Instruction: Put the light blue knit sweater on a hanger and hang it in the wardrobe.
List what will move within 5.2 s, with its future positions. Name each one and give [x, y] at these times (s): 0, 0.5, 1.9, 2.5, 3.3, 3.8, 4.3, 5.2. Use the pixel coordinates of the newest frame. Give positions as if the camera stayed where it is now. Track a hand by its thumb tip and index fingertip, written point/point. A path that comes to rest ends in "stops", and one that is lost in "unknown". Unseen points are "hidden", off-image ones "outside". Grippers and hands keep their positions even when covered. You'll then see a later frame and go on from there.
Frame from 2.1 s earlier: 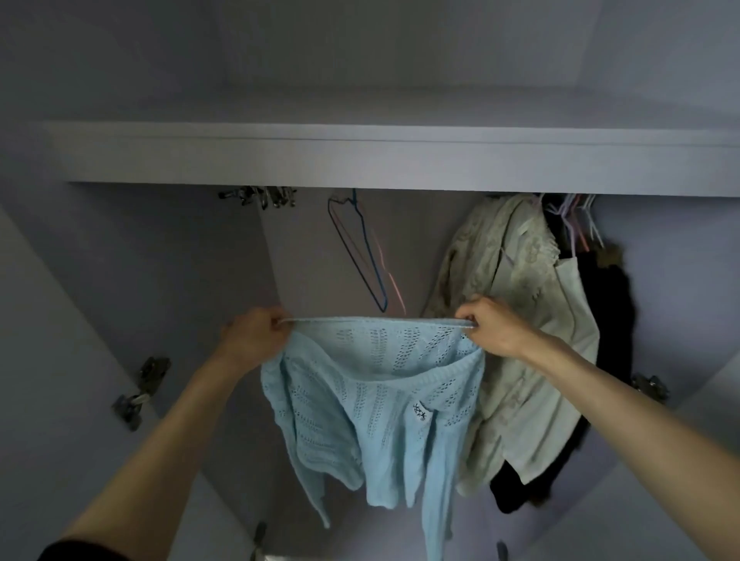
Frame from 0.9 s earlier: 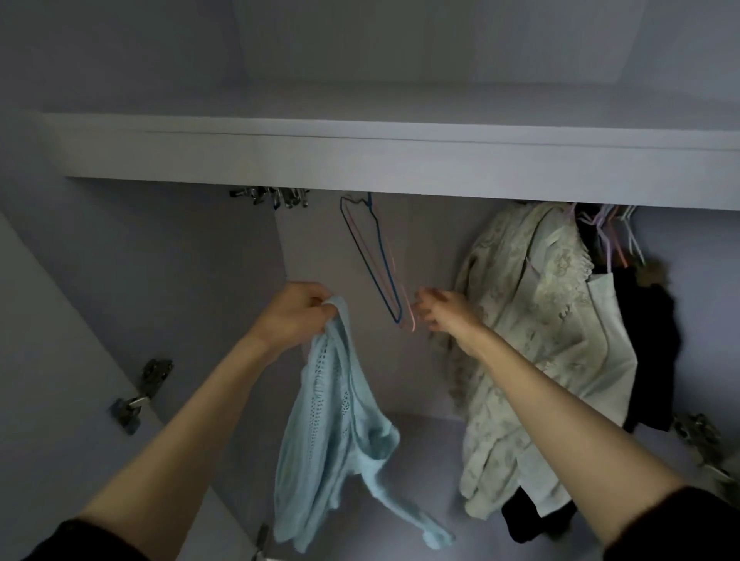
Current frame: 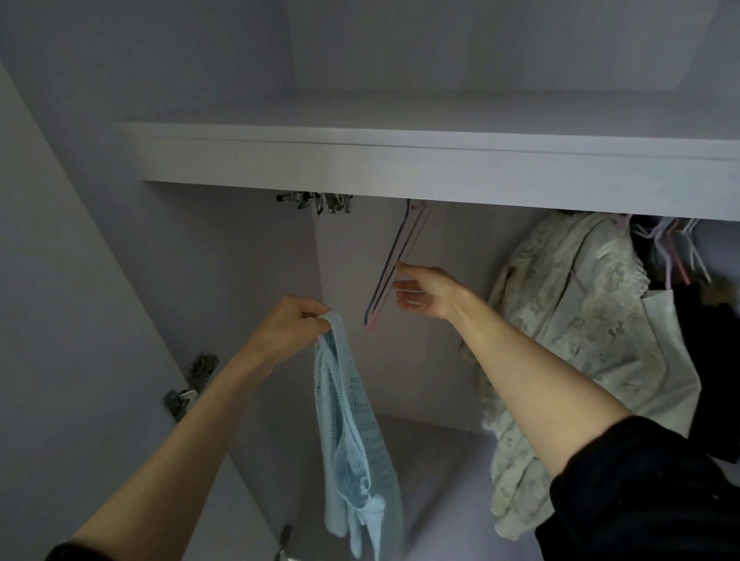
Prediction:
light blue knit sweater: [356, 440] [336, 445] [397, 504] outside [399, 512] [387, 503] [370, 477] [358, 496]
pink hanger: [399, 264] [386, 250] [491, 380] [539, 408] [533, 370] [492, 359] [496, 347] [535, 367]
left hand: [328, 322]/[341, 322] [305, 326]/[314, 331] [370, 409]/[376, 408] [384, 424]/[384, 430] [394, 398]/[395, 408] [352, 350]/[354, 364] [348, 346]/[357, 362] [355, 412]/[348, 414]
right hand: [391, 267]/[393, 278] [371, 240]/[372, 252] [520, 355]/[506, 373] [581, 400]/[578, 428] [541, 377]/[542, 413] [513, 370]/[523, 401] [519, 355]/[523, 392] [514, 365]/[531, 408]

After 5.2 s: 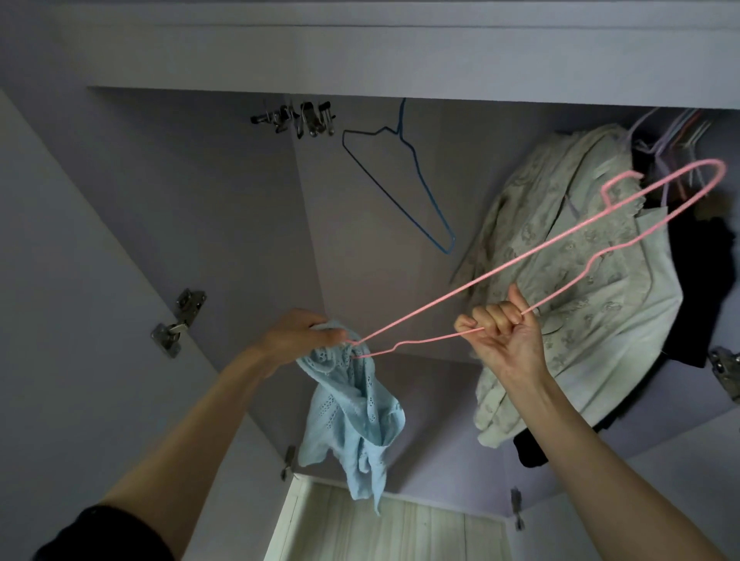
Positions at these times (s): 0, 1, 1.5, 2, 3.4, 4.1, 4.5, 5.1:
light blue knit sweater: [353, 411] [319, 398] [322, 358] [353, 388] [308, 390] [304, 374] [310, 350] [328, 375]
pink hanger: [526, 278] [477, 284] [390, 299] [399, 308] [451, 271] [432, 313] [413, 309] [391, 306]
left hand: [347, 337]/[340, 340] [317, 291]/[318, 292] [291, 232]/[294, 233] [267, 265]/[270, 263] [281, 254]/[280, 261] [272, 260]/[274, 266] [316, 247]/[319, 249] [362, 257]/[369, 250]
right hand: [505, 285]/[518, 325] [466, 303]/[485, 337] [421, 304]/[428, 314] [440, 281]/[444, 314] [464, 292]/[480, 311] [440, 280]/[439, 286] [391, 277]/[390, 286] [382, 263]/[379, 263]

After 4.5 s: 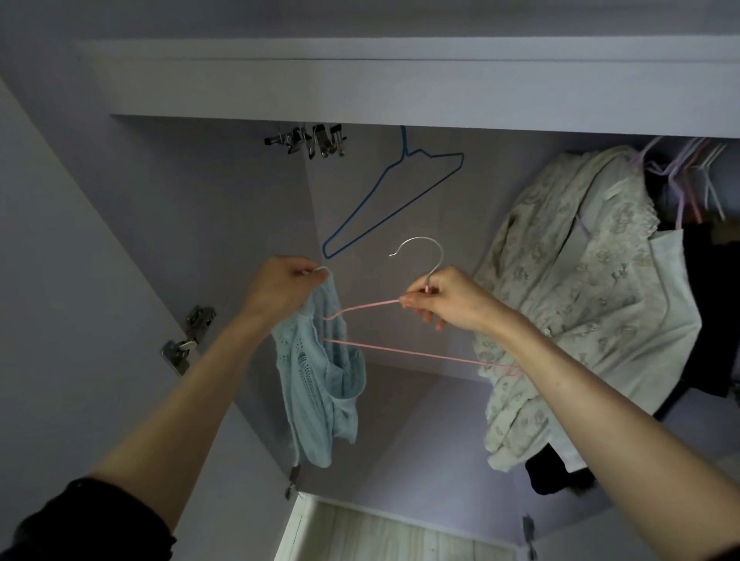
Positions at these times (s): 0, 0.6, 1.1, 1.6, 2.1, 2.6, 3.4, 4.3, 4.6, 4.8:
light blue knit sweater: [318, 370] [336, 397] [326, 367] [320, 383] [349, 408] [379, 393] [384, 411] [420, 404] [485, 420] [539, 405]
pink hanger: [422, 330] [400, 327] [394, 250] [378, 229] [332, 302] [376, 314] [399, 304] [451, 313] [490, 326] [519, 292]
left hand: [327, 267]/[329, 268] [372, 278]/[379, 271] [346, 246]/[348, 243] [315, 235]/[319, 230] [288, 295]/[293, 292] [331, 292]/[343, 300] [326, 292]/[330, 289] [369, 303]/[372, 301] [425, 275]/[455, 249] [460, 225]/[530, 168]
right hand: [401, 297]/[400, 307] [391, 284]/[388, 283] [373, 327]/[380, 322] [387, 409]/[394, 400] [492, 340]/[495, 333] [456, 294]/[459, 294] [428, 287]/[421, 284] [482, 312]/[475, 309] [522, 327]/[515, 326] [556, 300]/[539, 293]

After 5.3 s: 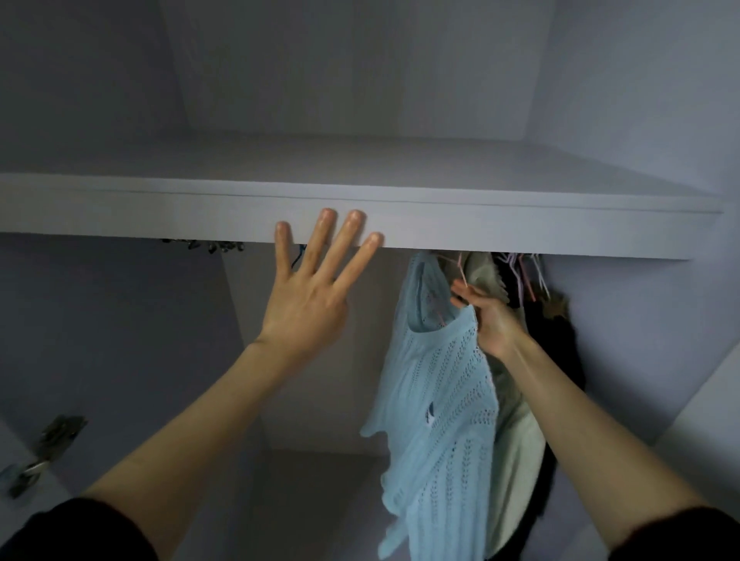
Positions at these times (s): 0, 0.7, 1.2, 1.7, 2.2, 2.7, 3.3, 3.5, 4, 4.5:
light blue knit sweater: [437, 405] [443, 367] [444, 371] [449, 381] [446, 366] [438, 358] [455, 380] [456, 379] [448, 418] [448, 418]
pink hanger: [453, 289] [460, 264] [468, 261] [484, 265] [489, 245] [467, 244] [499, 265] [498, 258] [485, 269] [485, 269]
left hand: [324, 285]/[367, 225] [333, 284]/[371, 224] [333, 283]/[372, 222] [332, 284]/[368, 220] [337, 280]/[369, 216] [340, 279]/[369, 215] [338, 286]/[364, 222] [336, 293]/[361, 221] [407, 400]/[427, 353] outside
right hand: [457, 291]/[447, 281] [469, 261]/[463, 246] [474, 252]/[472, 240] [483, 268]/[476, 263] [483, 256]/[475, 246] [463, 254]/[458, 245] [490, 278]/[484, 274] [492, 277]/[487, 273] [507, 414]/[502, 401] unknown

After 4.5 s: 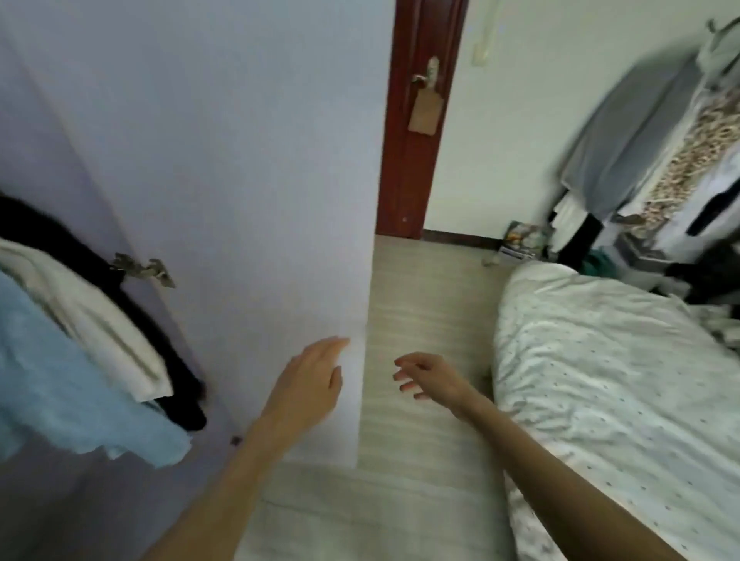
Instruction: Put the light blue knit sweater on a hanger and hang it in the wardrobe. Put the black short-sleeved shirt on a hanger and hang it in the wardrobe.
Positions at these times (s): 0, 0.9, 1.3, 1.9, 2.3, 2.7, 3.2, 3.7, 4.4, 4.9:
black short-sleeved shirt: hidden outside outside outside outside [488, 483] [139, 417] outside [40, 459] outside
left hand: [337, 362]/[346, 330] outside outside outside outside [432, 443]/[427, 388] [96, 442]/[94, 440] outside outside outside
right hand: [406, 365]/[395, 365] outside outside outside outside [490, 398]/[504, 418] [166, 324]/[162, 337] outside outside outside

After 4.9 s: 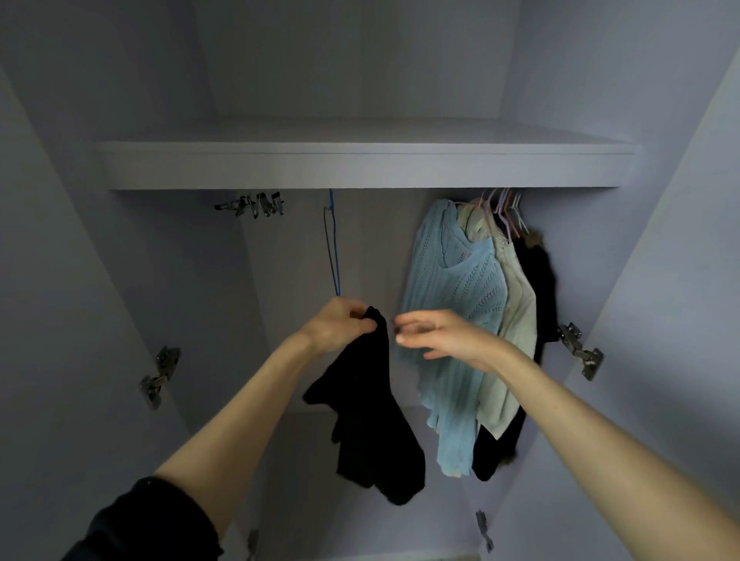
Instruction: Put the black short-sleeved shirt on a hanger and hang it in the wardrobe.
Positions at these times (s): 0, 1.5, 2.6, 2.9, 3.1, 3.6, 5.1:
black short-sleeved shirt: [368, 411] [358, 405] [342, 429] [259, 401] [255, 380] [286, 345] [314, 408]
blue wire hanger: [332, 243] [332, 243] [332, 243] [332, 243] [332, 243] [344, 244] [382, 270]
left hand: [372, 322]/[377, 324] [360, 311]/[359, 312] [259, 354]/[265, 346] [271, 326]/[271, 327] [258, 312]/[259, 312] [260, 295]/[262, 298] [298, 345]/[299, 350]
right hand: [394, 340]/[388, 323] [402, 301]/[421, 325] [426, 307]/[443, 328] [361, 312]/[371, 324] [332, 268]/[340, 268] [341, 238]/[330, 222] [399, 271]/[400, 294]

